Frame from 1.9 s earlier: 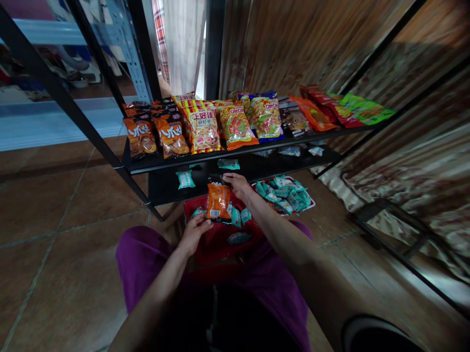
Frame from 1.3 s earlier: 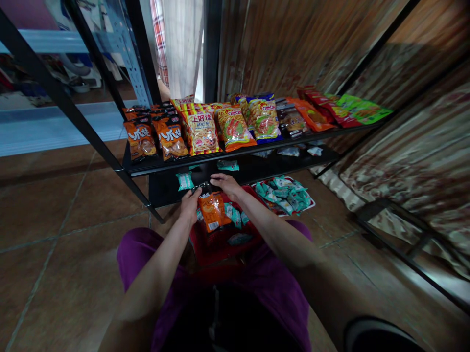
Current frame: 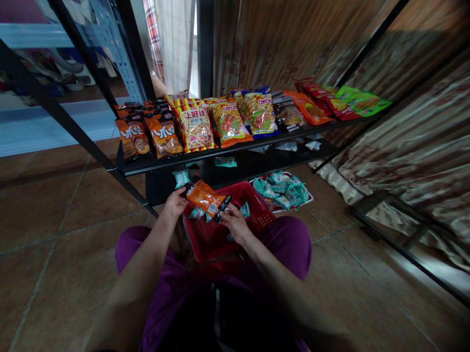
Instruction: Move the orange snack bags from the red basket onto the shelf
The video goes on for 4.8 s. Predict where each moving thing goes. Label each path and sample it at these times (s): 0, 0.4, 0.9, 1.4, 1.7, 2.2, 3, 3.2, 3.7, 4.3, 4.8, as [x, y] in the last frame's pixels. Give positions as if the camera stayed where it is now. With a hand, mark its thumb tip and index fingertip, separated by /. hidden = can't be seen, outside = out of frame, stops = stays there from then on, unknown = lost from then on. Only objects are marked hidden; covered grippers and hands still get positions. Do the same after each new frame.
orange snack bag: [206, 198] [205, 204] [207, 201] [209, 200] [211, 199] [213, 198] [210, 199] [210, 199] [211, 200] [213, 190] [219, 193]
left hand: [187, 190]/[187, 187] [192, 184]/[190, 186] [193, 183]/[188, 181] [195, 182]/[189, 181] [194, 182]/[188, 181] [196, 183]/[190, 182] [200, 182]/[195, 180] [200, 183]/[196, 181] [196, 188]/[197, 184] [192, 169]/[199, 172] [198, 179]/[196, 178]
right hand: [220, 212]/[223, 209] [221, 216]/[225, 215] [223, 215]/[227, 214] [231, 201]/[232, 200] [236, 199]/[236, 200] [240, 196]/[240, 197] [239, 207]/[231, 203] [235, 210]/[231, 200] [237, 207]/[233, 204] [236, 209]/[231, 208] [235, 210]/[235, 217]

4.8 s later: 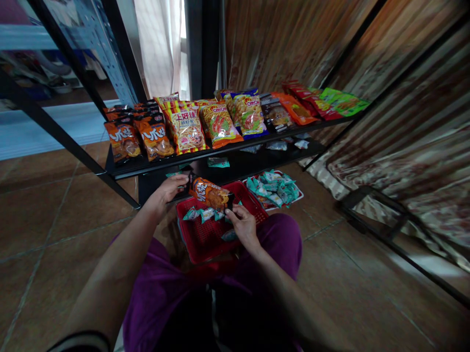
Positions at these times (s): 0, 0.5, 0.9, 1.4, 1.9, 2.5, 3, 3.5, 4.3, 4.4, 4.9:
orange snack bag: [211, 194] [208, 196] [203, 200] [205, 200] [210, 198] [214, 196] [211, 194] stops
left hand: [190, 181]/[188, 179] [194, 177]/[192, 177] [196, 176]/[194, 177] [198, 175]/[197, 175] [203, 175]/[201, 175] [197, 175]/[194, 175] [195, 172]/[191, 175] [196, 178]/[195, 179] [199, 183]/[195, 186] [200, 182]/[195, 186] [199, 182]/[199, 185]
right hand: [227, 210]/[227, 216] [219, 214]/[224, 208] [221, 213]/[219, 216] [223, 217]/[220, 220] [231, 213]/[231, 216] [232, 211]/[234, 214] [227, 211]/[230, 214] [225, 208]/[228, 211] [216, 210]/[222, 216] [213, 211]/[220, 216] [208, 214]/[215, 217]

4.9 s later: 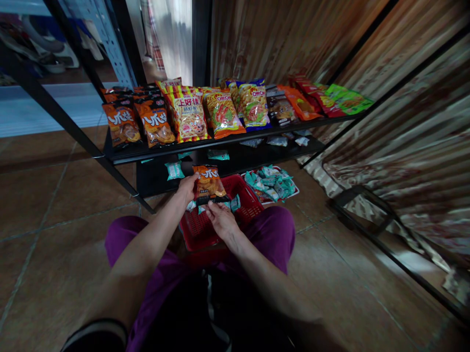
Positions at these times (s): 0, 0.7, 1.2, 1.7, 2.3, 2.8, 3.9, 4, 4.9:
orange snack bag: [209, 184] [220, 182] [219, 176] [216, 184] [212, 187] [208, 185] [185, 177] [175, 172] [116, 117]
left hand: [200, 171]/[199, 175] [212, 191]/[208, 191] [212, 191]/[208, 189] [205, 200]/[203, 197] [204, 205]/[200, 202] [205, 203]/[198, 201] [182, 194]/[180, 186] [174, 191]/[172, 183] [118, 136]/[108, 124]
right hand: [208, 202]/[214, 205] [212, 195]/[218, 196] [212, 201]/[218, 195] [236, 169]/[235, 172] [228, 168]/[230, 171] [212, 183]/[215, 178] [192, 181]/[190, 171] [186, 181]/[185, 170] [137, 141]/[132, 137]

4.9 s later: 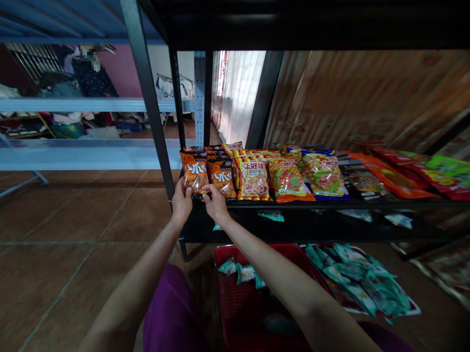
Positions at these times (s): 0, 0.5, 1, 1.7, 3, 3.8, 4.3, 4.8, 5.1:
left hand: [192, 189]/[187, 178] [192, 191]/[187, 177] [197, 187]/[188, 177] [195, 186]/[183, 177] [197, 178]/[179, 170] [194, 173]/[180, 170] [193, 173]/[180, 170] [194, 173]/[179, 169] [193, 171]/[183, 169]
right hand: [205, 195]/[202, 191] [206, 198]/[200, 190] [203, 195]/[200, 192] [193, 168]/[201, 166] [193, 163]/[196, 162] [192, 157]/[193, 159] unknown

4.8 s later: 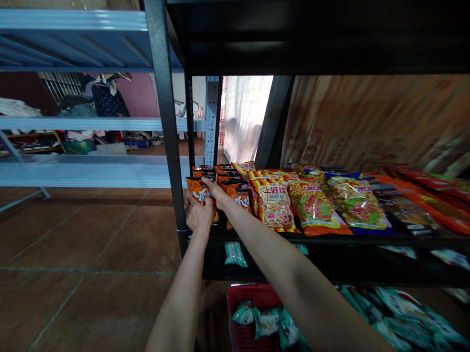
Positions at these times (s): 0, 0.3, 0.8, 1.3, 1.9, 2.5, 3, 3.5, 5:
left hand: [205, 197]/[188, 192] [205, 194]/[192, 191] [206, 195]/[189, 189] [204, 189]/[197, 188] [195, 183]/[193, 189] [196, 183]/[197, 186] [193, 187]/[191, 186] [200, 196]/[187, 188] [202, 200]/[191, 193]

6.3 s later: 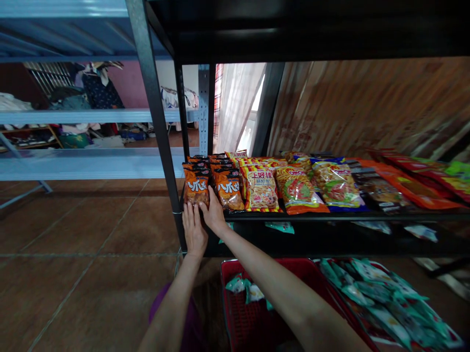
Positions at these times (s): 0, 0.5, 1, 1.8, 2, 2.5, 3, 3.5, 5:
left hand: [198, 221]/[196, 204] [202, 217]/[193, 203] [205, 218]/[193, 205] [207, 220]/[194, 206] [206, 220]/[193, 207] [207, 223]/[195, 208] [200, 226]/[194, 209] [201, 224]/[197, 210] [203, 200]/[188, 189]

